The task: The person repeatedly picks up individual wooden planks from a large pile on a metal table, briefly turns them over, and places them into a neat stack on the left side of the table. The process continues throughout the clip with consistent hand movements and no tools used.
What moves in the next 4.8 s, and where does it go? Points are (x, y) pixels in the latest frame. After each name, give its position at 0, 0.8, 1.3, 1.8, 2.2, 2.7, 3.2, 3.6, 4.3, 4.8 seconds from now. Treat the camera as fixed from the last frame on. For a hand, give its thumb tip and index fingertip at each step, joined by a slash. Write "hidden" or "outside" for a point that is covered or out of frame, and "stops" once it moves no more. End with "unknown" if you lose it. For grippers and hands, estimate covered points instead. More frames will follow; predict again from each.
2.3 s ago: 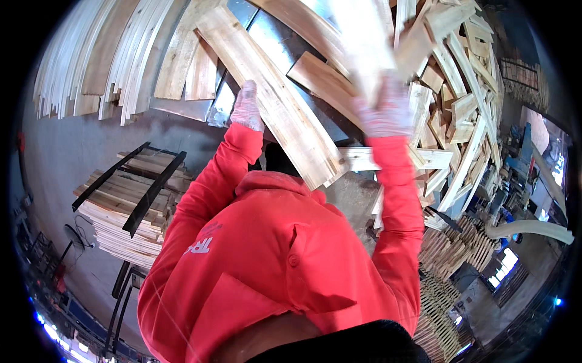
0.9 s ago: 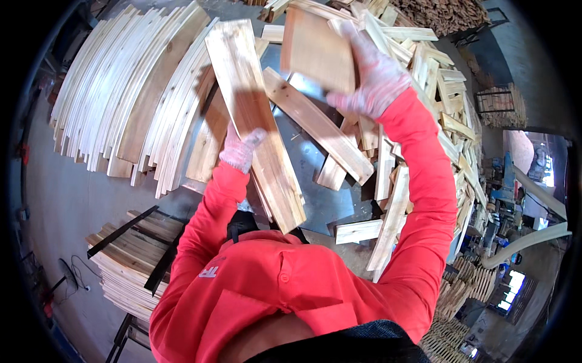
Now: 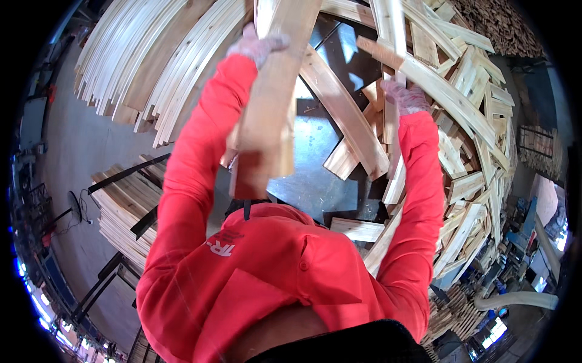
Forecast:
bundle of pale wooden planks: (271, 82) (283, 83) (277, 77) (274, 83) (272, 84) (257, 100) (257, 111) (264, 106) (143, 195) (190, 149)
narrow wooden plank: (393, 64) (379, 123) (335, 80) (308, 90) (299, 82) (289, 112) hidden hidden hidden hidden
tan wooden plank: hidden hidden hidden hidden hidden (276, 115) (281, 130) (309, 119) (106, 217) (121, 261)
left hand: (282, 41)/(256, 31) (284, 114)/(257, 76) (277, 118)/(250, 81) (277, 148)/(261, 106) (270, 153)/(247, 116) (238, 115)/(226, 93) (254, 120)/(241, 94) (292, 109)/(283, 96) (108, 232)/(92, 234) (131, 267)/(131, 270)
right hand: (383, 64)/(394, 54) (360, 121)/(365, 120) (341, 42)/(356, 52) (296, 69)/(322, 66) (265, 106)/(301, 90) (272, 103)/(296, 90) (287, 107)/(304, 91) (301, 96)/(314, 83) (148, 237)/(130, 204) (97, 213)/(99, 197)

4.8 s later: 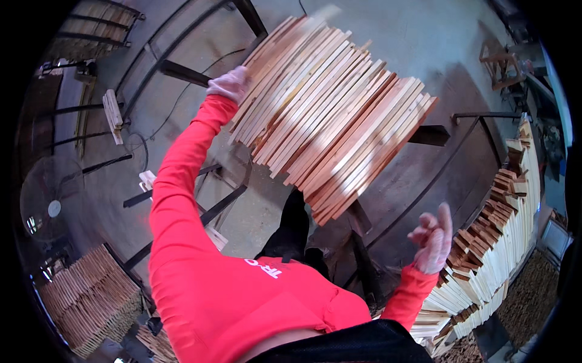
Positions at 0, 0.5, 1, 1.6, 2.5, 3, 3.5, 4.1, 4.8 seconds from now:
bundle of pale wooden planks: (411, 343) (410, 333) (409, 325) (411, 329) (460, 295) stops
tan wooden plank: (268, 59) (292, 74) hidden hidden hidden hidden hidden hidden hidden
long pinkish wooden planks: hidden hidden hidden hidden (444, 337) (442, 329) (440, 323) (445, 313) (375, 343)
left hand: (253, 80)/(247, 77) (299, 84)/(299, 77) (389, 311)/(403, 290) (385, 326)/(408, 308) (452, 297)/(467, 284) (440, 310)/(451, 316) (418, 306)/(440, 306) (436, 285)/(445, 284) (385, 335)/(388, 333)
right hand: (440, 231)/(444, 207) (397, 314)/(411, 316) (391, 317)/(385, 320) (386, 327)/(389, 317) (451, 300)/(447, 299) (425, 310)/(432, 315) (368, 344)/(378, 347) outside (291, 349)/(286, 359)

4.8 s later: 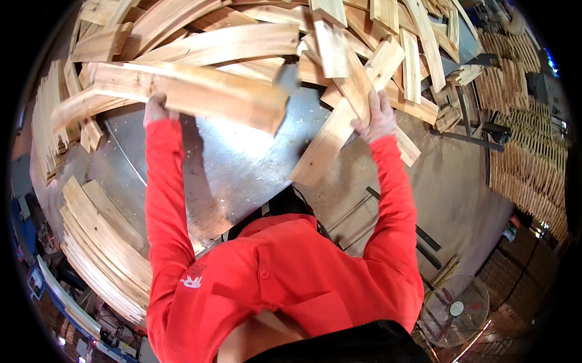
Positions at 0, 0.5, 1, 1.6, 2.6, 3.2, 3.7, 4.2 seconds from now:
long pinkish wooden planks: (182, 89) (197, 74) (197, 74) (197, 74) hidden hidden hidden hidden
pale knotty wooden plank: (350, 109) (360, 99) (245, 188) (50, 101) hidden hidden hidden hidden
short tan wooden plank: (373, 109) (393, 116) (332, 140) (334, 98) hidden hidden hidden hidden
bundle of yellowish wooden planks: hidden hidden hidden hidden (172, 180) (198, 182) (184, 173) (174, 177)
slim pinkish wooden plank: hidden hidden hidden hidden (125, 115) (125, 115) (70, 109) (89, 60)
left hand: (168, 100)/(164, 99) (340, 156)/(318, 129) (207, 239)/(202, 233) (33, 118)/(40, 114) (183, 182)/(199, 173) (197, 179)/(200, 172) (196, 174)/(198, 175) (179, 174)/(179, 176)
right hand: (351, 122)/(374, 91) (368, 106)/(387, 76) (363, 143)/(365, 122) (341, 151)/(363, 124) (218, 185)/(200, 149) (179, 161)/(158, 125) (94, 127)/(94, 92) (122, 53)/(116, 45)

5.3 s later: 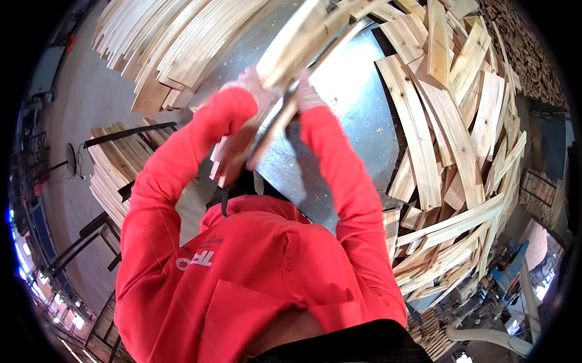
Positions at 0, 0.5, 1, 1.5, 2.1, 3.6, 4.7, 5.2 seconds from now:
bundle of yellowish wooden planks: (268, 77) (277, 115) (248, 73) (232, 44) (228, 37) (232, 54) stops
thin pale wooden plank: hidden hidden hidden (246, 42) (246, 42) (121, 181) hidden hidden
light knotty wooden plank: hidden hidden hidden hidden hidden hidden (313, 201) (305, 214)
left hand: (286, 94)/(253, 71) (260, 115)/(274, 97) (217, 100)/(217, 88) (206, 68)/(191, 42) (207, 55)/(207, 24) (119, 186)/(123, 189) (318, 187)/(343, 179) (334, 191)/(355, 185)
right hand: (308, 69)/(311, 83) (302, 109)/(289, 106) (237, 79)/(271, 78) (310, 10)/(332, 11) (271, 53)/(283, 46) (137, 182)/(128, 170) (288, 196)/(287, 204) (290, 215)/(293, 207)

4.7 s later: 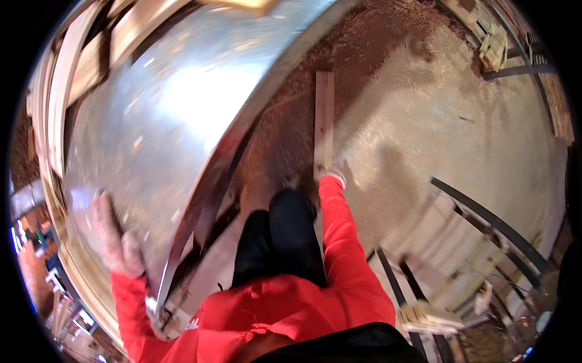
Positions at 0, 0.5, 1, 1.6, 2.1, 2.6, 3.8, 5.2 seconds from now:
light knotty wooden plank: (324, 125) (332, 142) (253, 61) (187, 180) (172, 170) (164, 185) (174, 200) (171, 197)
yellowish wooden plank: (33, 167) (33, 167) (33, 167) (33, 167) (29, 162) (74, 211) (97, 223) (122, 220)
left hand: (127, 234)/(102, 199) (125, 200)/(107, 164) (91, 324)/(145, 161) (145, 225)/(156, 207) (123, 200)/(143, 191) (109, 212)/(114, 184) (124, 226)/(139, 210) (114, 224)/(145, 229)
right hand: (319, 169)/(335, 165) (334, 173)/(327, 163) outside/(246, 303) (93, 171)/(83, 94) (44, 160)/(33, 142) (72, 224)/(61, 192) (99, 234)/(95, 187) (117, 239)/(74, 162)

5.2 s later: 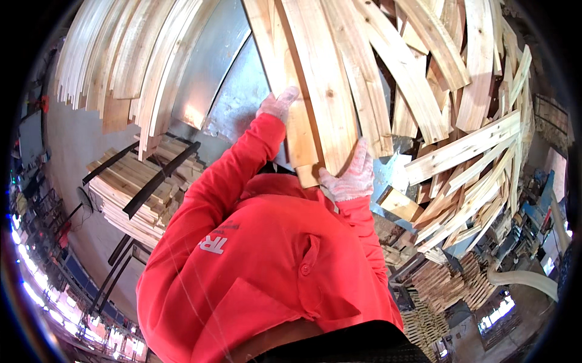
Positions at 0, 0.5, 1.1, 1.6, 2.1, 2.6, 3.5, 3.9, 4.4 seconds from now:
light knotty wooden plank: (277, 73) (224, 52) (225, 60) stops
yellowish wooden plank: (298, 100) (242, 46) hidden hidden hidden hidden hidden hidden hidden
wide reddish wooden plank: (326, 77) (341, 51) (329, 39) (362, 59) (359, 51) (357, 49) (401, 1) outside outside
left hand: (294, 89)/(277, 96) (222, 93)/(197, 83) (315, 75)/(294, 39) (353, 111)/(350, 79) (352, 98)/(341, 71) (360, 77)/(345, 58) (417, 40)/(395, 21) (400, 18)/(382, 8) (409, 13)/(386, 4)
right hand: (323, 171)/(367, 141) (336, 123)/(336, 115) (336, 140)/(326, 130) (344, 149)/(333, 135) (351, 124)/(341, 118) (346, 125)/(339, 110) (390, 65)/(394, 71) (370, 61)/(387, 65) (374, 67)/(385, 70)

